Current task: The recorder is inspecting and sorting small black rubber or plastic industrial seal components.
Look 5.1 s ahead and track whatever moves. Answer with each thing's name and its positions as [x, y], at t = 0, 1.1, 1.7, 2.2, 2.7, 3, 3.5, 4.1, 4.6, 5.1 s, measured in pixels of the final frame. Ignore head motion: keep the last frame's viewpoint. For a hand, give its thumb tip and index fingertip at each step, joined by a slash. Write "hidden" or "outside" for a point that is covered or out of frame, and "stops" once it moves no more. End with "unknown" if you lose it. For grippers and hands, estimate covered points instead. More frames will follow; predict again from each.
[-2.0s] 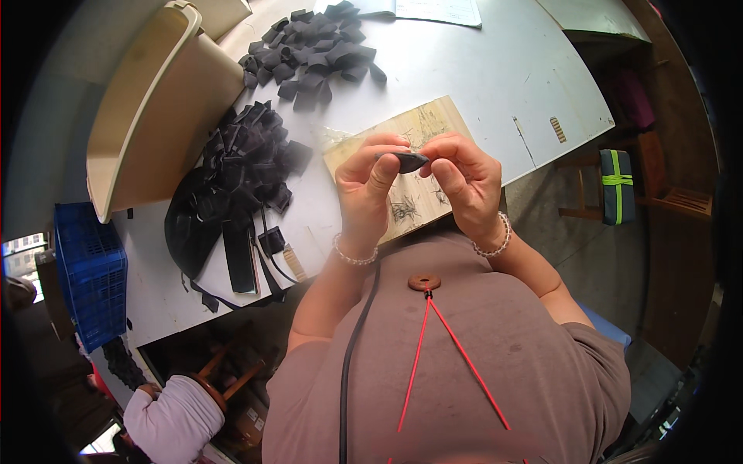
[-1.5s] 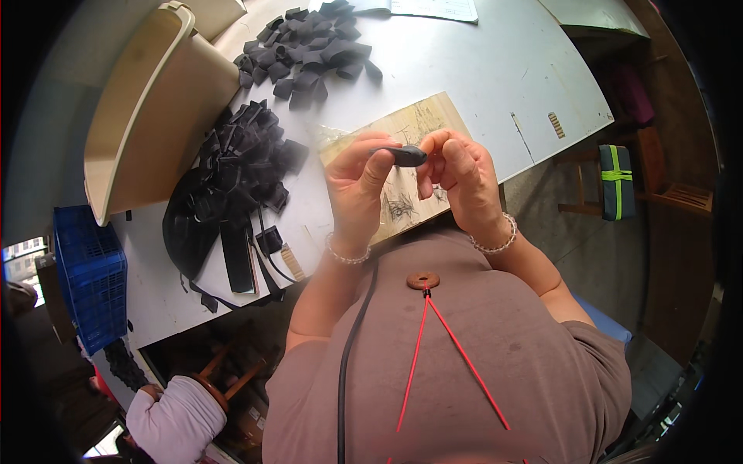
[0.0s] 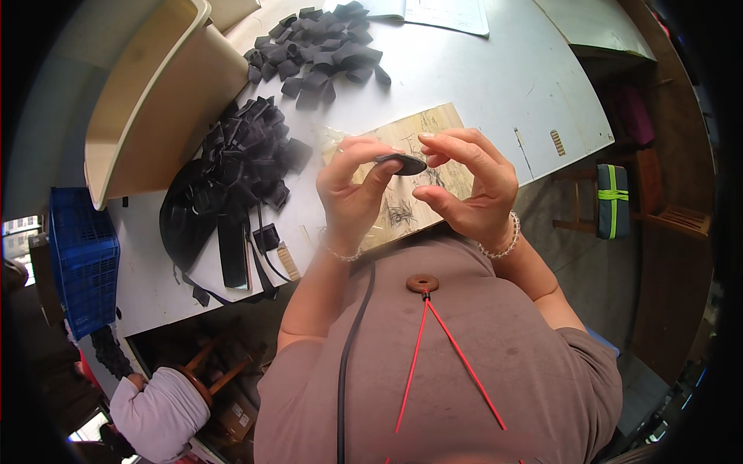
small black fabric loop: [403, 165] [425, 168] [426, 167] [418, 163] [424, 167] [421, 165] [428, 166] [418, 168] [430, 167] [449, 150]
left hand: [399, 163]/[394, 151] [425, 170]/[422, 153] [424, 164]/[424, 151] [413, 169]/[413, 146] [427, 171]/[428, 153] [424, 170]/[425, 149] [429, 170]/[430, 152] [416, 164]/[420, 148] [422, 170]/[422, 153] [437, 149]/[431, 134]
right hand: [413, 177]/[424, 141] [433, 174]/[432, 162] [431, 175]/[432, 164] [431, 175]/[430, 163] [431, 176]/[431, 165] [426, 174]/[427, 163] [429, 175]/[430, 165] [428, 171]/[431, 160] [434, 173]/[439, 164] [447, 148]/[458, 132]

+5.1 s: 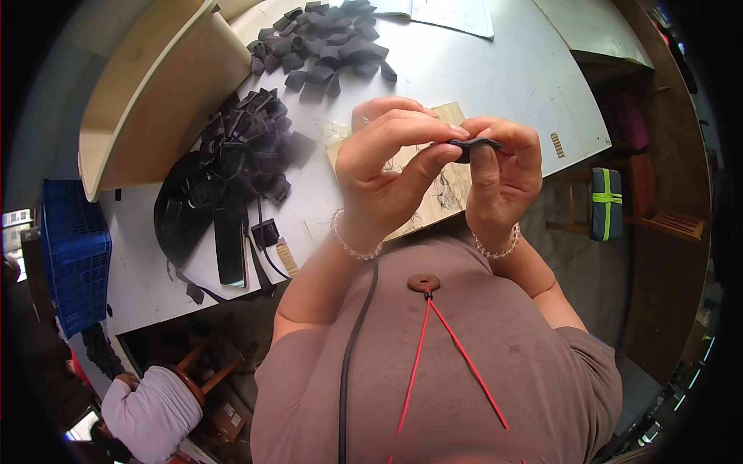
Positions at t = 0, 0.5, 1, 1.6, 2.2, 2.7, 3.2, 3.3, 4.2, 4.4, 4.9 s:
small black fabric loop: [470, 148] [410, 63] [421, 56] stops
small black fabric loop: [301, 147] [301, 147] [300, 144] [373, 200] [422, 196] [428, 178] [425, 182] [422, 188] [415, 212] [412, 219] [456, 165]
left hand: [456, 147]/[451, 132] [397, 56]/[389, 60] [302, 152]/[292, 136] [355, 191]/[359, 193] [410, 209]/[416, 195] [412, 198]/[414, 183] [413, 195]/[412, 185] [411, 189]/[409, 177] [399, 203]/[417, 205] [391, 198]/[397, 213] [404, 158]/[437, 165]
right hand: [464, 147]/[476, 132] [429, 138]/[431, 126] [467, 149]/[467, 143] [421, 216]/[394, 216] [425, 196]/[434, 187] [426, 192]/[437, 186] [434, 186]/[438, 178] [430, 188]/[430, 178] [425, 194]/[415, 201] [440, 213]/[424, 226] [473, 150]/[461, 175]

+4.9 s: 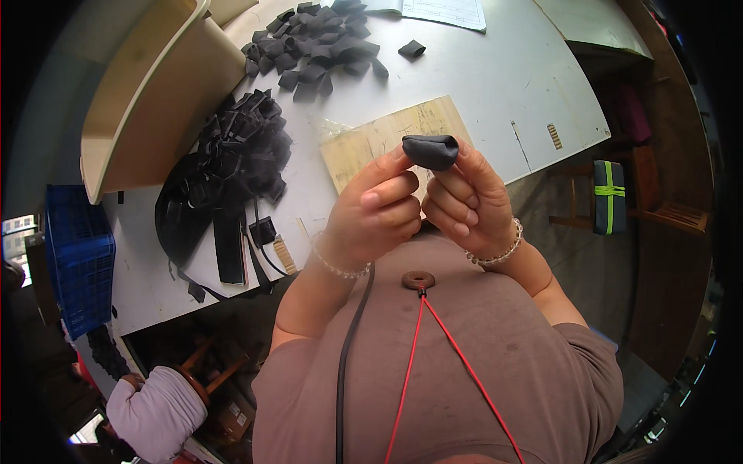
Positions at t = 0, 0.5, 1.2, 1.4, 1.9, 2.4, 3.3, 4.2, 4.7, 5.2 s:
small black fabric loop: [430, 151] [430, 144] [440, 158] [434, 157] [432, 149] [434, 149] [433, 150] [408, 153] [404, 159] [410, 151]
left hand: [389, 149]/[419, 154] [428, 161]/[426, 127] [435, 164]/[435, 139] [428, 158]/[428, 138] [234, 247]/[205, 238] [243, 243]/[218, 236] [428, 154]/[426, 114] [391, 148]/[400, 134] [387, 149]/[408, 145] [403, 143]/[400, 133]
right hand: [458, 138]/[444, 164] [453, 134]/[442, 154] [452, 145]/[438, 163] [450, 144]/[434, 162] [448, 140]/[439, 158] [453, 141]/[439, 153] [453, 138]/[442, 159] [433, 144]/[427, 165] [421, 152]/[411, 166] [449, 138]/[431, 155]

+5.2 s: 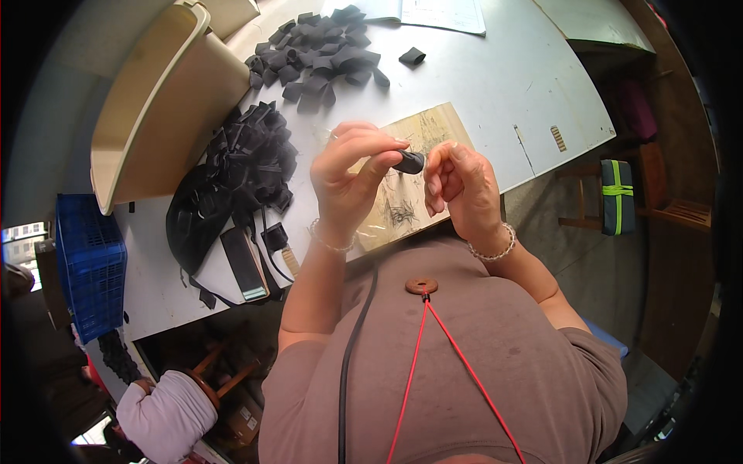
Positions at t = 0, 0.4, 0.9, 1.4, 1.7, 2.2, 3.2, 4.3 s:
small black fabric loop: [407, 161] [407, 164] [405, 163] [392, 164] [399, 162] [419, 163] stops
left hand: [400, 153]/[397, 144] [400, 156]/[394, 145] [401, 158]/[391, 145] [396, 165]/[395, 150] [399, 167]/[400, 153] [416, 172]/[412, 150] [422, 172]/[418, 151] [425, 170]/[418, 154]
right hand: [446, 146]/[429, 163] [425, 163]/[420, 142] [416, 169]/[421, 151] [406, 173]/[410, 154] [413, 170]/[419, 157] [428, 170]/[440, 157] [429, 174]/[434, 167] [429, 166]/[433, 158]

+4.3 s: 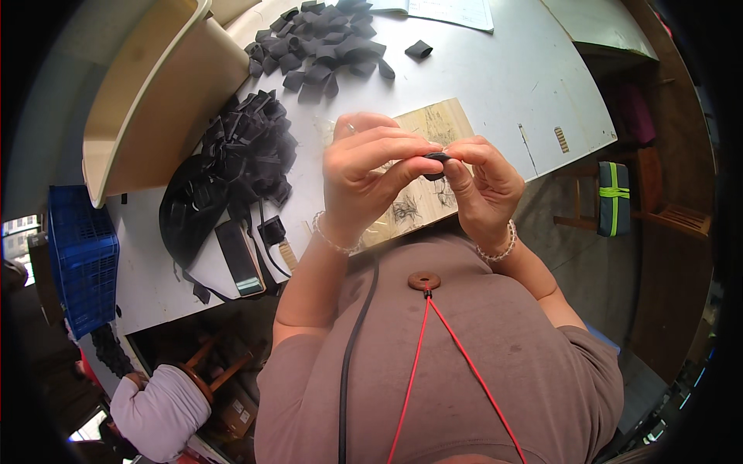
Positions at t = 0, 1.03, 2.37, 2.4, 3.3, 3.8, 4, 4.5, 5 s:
small black fabric loop: [435, 164] [401, 148] [413, 161] [416, 161] [441, 164] [437, 163] stops
left hand: [437, 169]/[431, 152] [378, 144]/[393, 136] [418, 174]/[419, 151] [421, 173]/[421, 149] [439, 171]/[436, 154] [442, 168]/[440, 155] [446, 169]/[443, 159] [437, 171]/[438, 150] [435, 170]/[432, 153]
right hand: [441, 165]/[446, 157] [415, 156]/[423, 144] [426, 169]/[433, 152] [430, 169]/[437, 152] [432, 174]/[440, 163] stops

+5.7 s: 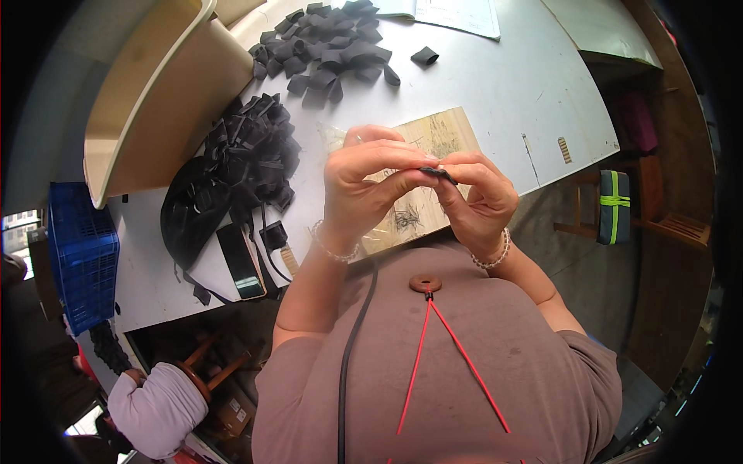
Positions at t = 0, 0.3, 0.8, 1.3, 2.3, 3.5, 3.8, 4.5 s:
small black fabric loop: [438, 174] [436, 175] [418, 168] [419, 163] [400, 16] [398, 114] stops
small black fabric loop: hidden hidden hidden hidden [246, 144] [397, 207] stops
left hand: [433, 182]/[427, 164] [425, 179]/[423, 164] [398, 164]/[402, 150] [405, 164]/[401, 153] [259, 141]/[245, 131] [385, 213]/[382, 180] [396, 206]/[389, 182] [396, 211]/[399, 192]
right hand: [431, 180]/[439, 173] [431, 182]/[441, 174] [421, 177]/[432, 163] [426, 171]/[431, 162] [400, 28]/[400, 21] [418, 219]/[431, 214] [402, 239]/[425, 214] [410, 221]/[409, 215]

